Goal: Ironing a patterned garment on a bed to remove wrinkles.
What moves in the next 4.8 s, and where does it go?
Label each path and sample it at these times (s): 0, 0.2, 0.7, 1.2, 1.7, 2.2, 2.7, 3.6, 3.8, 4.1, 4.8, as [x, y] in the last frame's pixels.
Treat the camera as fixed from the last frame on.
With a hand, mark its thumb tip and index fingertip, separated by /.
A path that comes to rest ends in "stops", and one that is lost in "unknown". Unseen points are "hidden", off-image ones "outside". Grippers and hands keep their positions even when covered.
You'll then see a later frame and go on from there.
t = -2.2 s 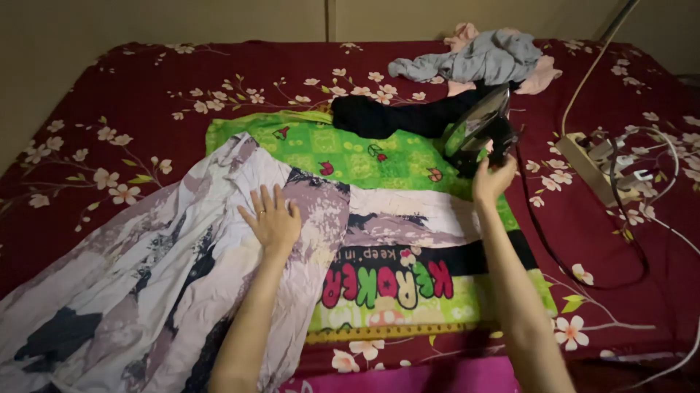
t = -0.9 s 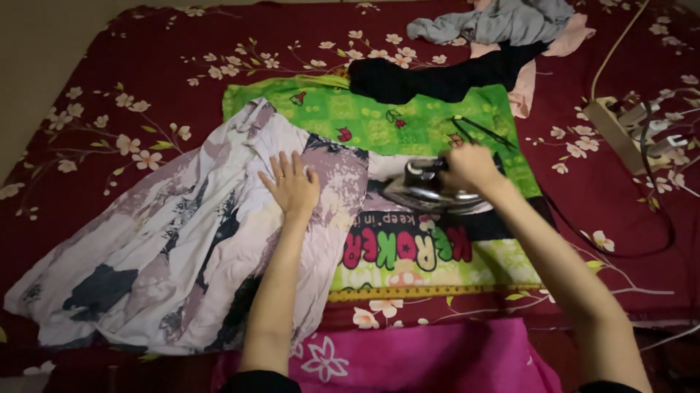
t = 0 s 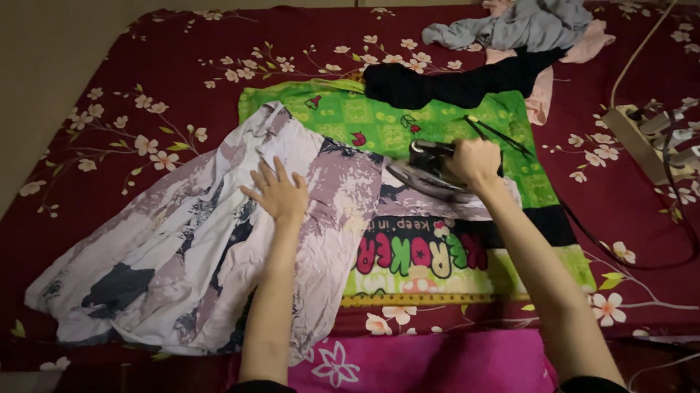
black and chrome clothes iron: [435, 171] [432, 163] [437, 190] [434, 193] [425, 166] [429, 173] [459, 196] [430, 206] [436, 204] [447, 188] [417, 169]
left hand: [293, 176]/[274, 158] [295, 176]/[274, 159] [305, 178]/[288, 158] [345, 186]/[333, 167] [338, 185]/[326, 167] [335, 184]/[325, 166] [383, 237]/[377, 196] [340, 236]/[334, 199] [336, 235]/[329, 198] [342, 241]/[327, 200] [348, 249]/[328, 203]
right hand: [447, 158]/[457, 151] [439, 148]/[453, 145] [444, 178]/[457, 170] [445, 180]/[453, 171] [435, 152]/[448, 148] [432, 164]/[453, 157] [463, 185]/[476, 176] [444, 194]/[443, 181] [447, 193]/[453, 183] [457, 177]/[466, 169] [424, 159]/[440, 155]

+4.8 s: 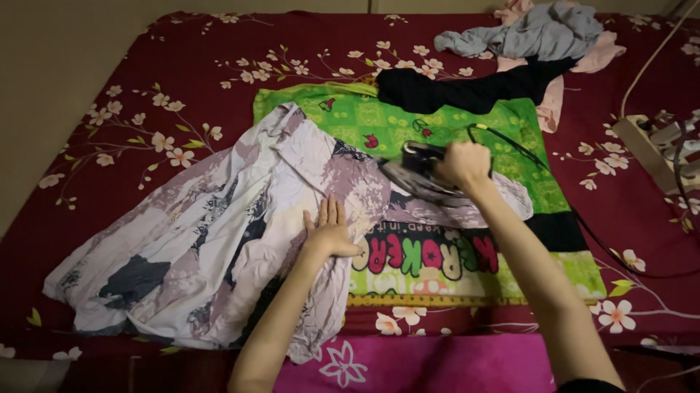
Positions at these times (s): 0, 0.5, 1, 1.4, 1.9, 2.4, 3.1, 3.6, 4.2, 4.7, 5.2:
black and chrome clothes iron: [429, 174] [434, 168] [433, 185] [400, 181] [395, 178] [395, 178] [395, 178] [395, 178] [391, 177] [401, 186] [464, 204]
left hand: [359, 250]/[340, 204] [330, 183]/[316, 171] [321, 186]/[307, 167] [310, 186]/[293, 168] [305, 186]/[288, 169] [306, 187]/[288, 169] [305, 189]/[284, 168] [310, 182]/[286, 159] [384, 247]/[361, 212] [366, 249]/[353, 217] [365, 249]/[352, 217]
right hand: [436, 164]/[452, 160] [442, 159]/[457, 156] [442, 173]/[459, 168] [405, 168]/[422, 165] [440, 166]/[437, 134] [484, 177]/[488, 173] [507, 182]/[510, 178] [517, 189]/[527, 178] [411, 184]/[415, 151] [407, 175]/[420, 167] [480, 196]/[484, 179]

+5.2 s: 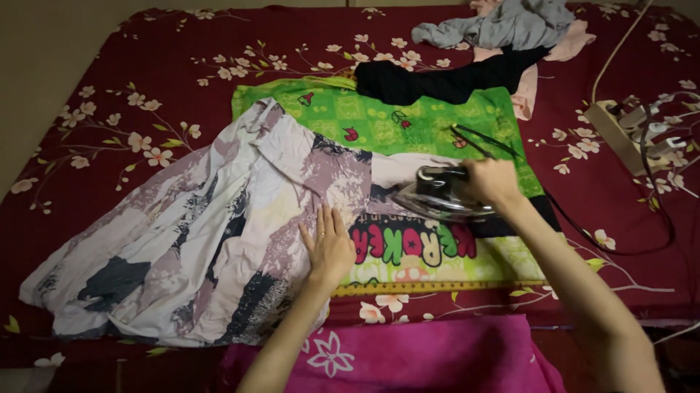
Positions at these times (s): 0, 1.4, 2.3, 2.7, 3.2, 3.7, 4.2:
black and chrome clothes iron: [444, 193] [402, 176] [378, 173] [350, 154] [331, 131] [367, 168] [426, 162]
left hand: [348, 242]/[335, 211] [341, 251]/[333, 218] [271, 217]/[252, 199] stops
right hand: [460, 185]/[463, 168] [417, 163]/[420, 150] [392, 160]/[399, 151] [363, 142]/[372, 134] [342, 118]/[350, 117] [378, 155]/[390, 149] [448, 148]/[454, 141]

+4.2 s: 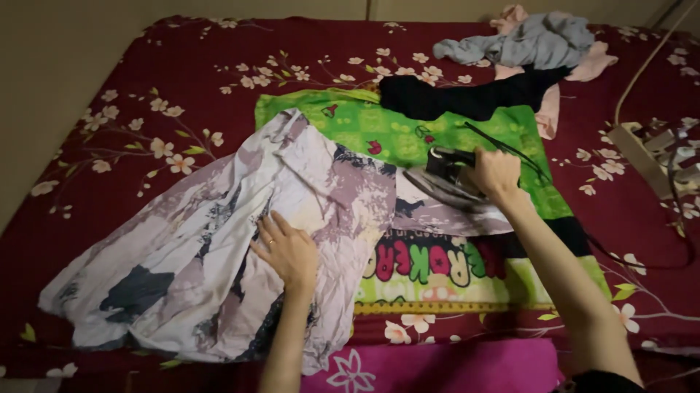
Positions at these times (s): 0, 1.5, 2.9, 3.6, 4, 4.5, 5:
black and chrome clothes iron: [451, 179] [441, 111] [438, 116] [434, 116] [434, 117] [429, 117] [437, 116]
right hand: [474, 166]/[480, 158] [451, 121]/[456, 120] [441, 134]/[450, 136] [439, 118]/[455, 124] [443, 119]/[456, 127] [434, 122]/[451, 121] [444, 118]/[466, 120]

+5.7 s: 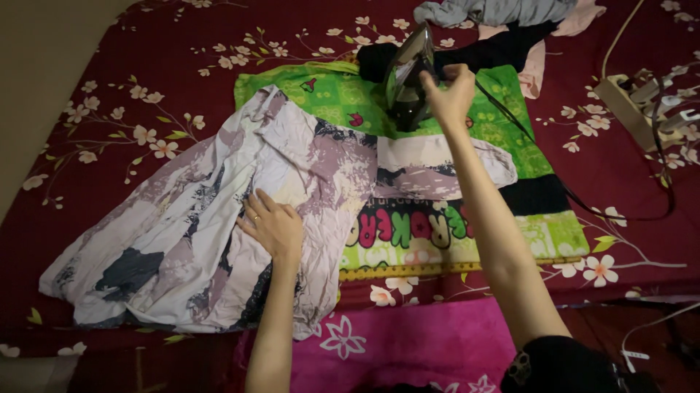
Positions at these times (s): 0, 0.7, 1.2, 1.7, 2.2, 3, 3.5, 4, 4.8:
white, mauve and navy patterned shirt: [229, 216] [240, 221] [238, 219] [238, 217] [243, 225] [221, 220] [262, 200] [362, 186] [370, 224]
left hand: [278, 205]/[257, 190] [394, 211]/[387, 184] [340, 160]/[359, 149] [333, 199]/[329, 182] [164, 147]/[136, 116] [42, 20]/outside [42, 57]/[55, 28] [95, 87]/[102, 75] [254, 55]/[240, 8]
right hand: [425, 72]/[446, 70] [490, 168]/[503, 165] [364, 184]/[371, 160] [373, 231]/[379, 213] [317, 254]/[343, 222] [311, 282]/[306, 274] [424, 197]/[421, 183] [691, 126]/[692, 137] [487, 120]/[492, 122]

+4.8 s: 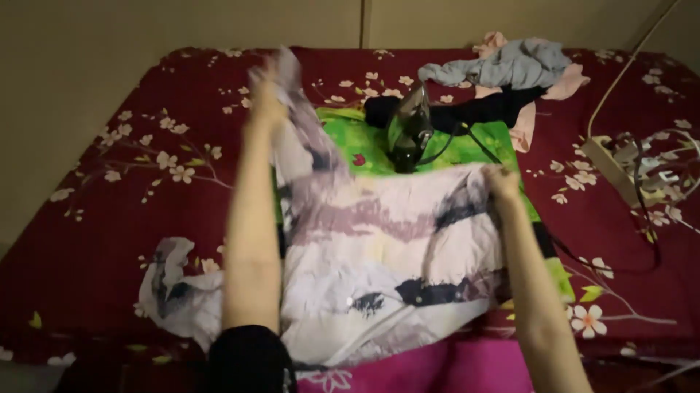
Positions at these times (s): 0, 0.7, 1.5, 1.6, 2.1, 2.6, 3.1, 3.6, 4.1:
white, mauve and navy patterned shirt: [366, 257] [367, 265] [379, 243] [379, 244] [359, 246] [359, 246] [360, 261] [358, 262] [366, 268]
left hand: [275, 98]/[267, 60] [294, 172]/[293, 150] [288, 130]/[283, 106] [289, 145]/[284, 128] [254, 215]/[251, 198] [279, 318]/[254, 290] [271, 314]/[268, 318] [253, 300]/[256, 304] [227, 316]/[237, 311]
right hand: [483, 168]/[487, 169] [464, 207]/[462, 203] [472, 193]/[469, 177] [471, 191]/[467, 175] [496, 214]/[505, 200] [488, 294]/[480, 276] [466, 301]/[468, 278] [496, 280]/[500, 275] [573, 320]/[582, 328]

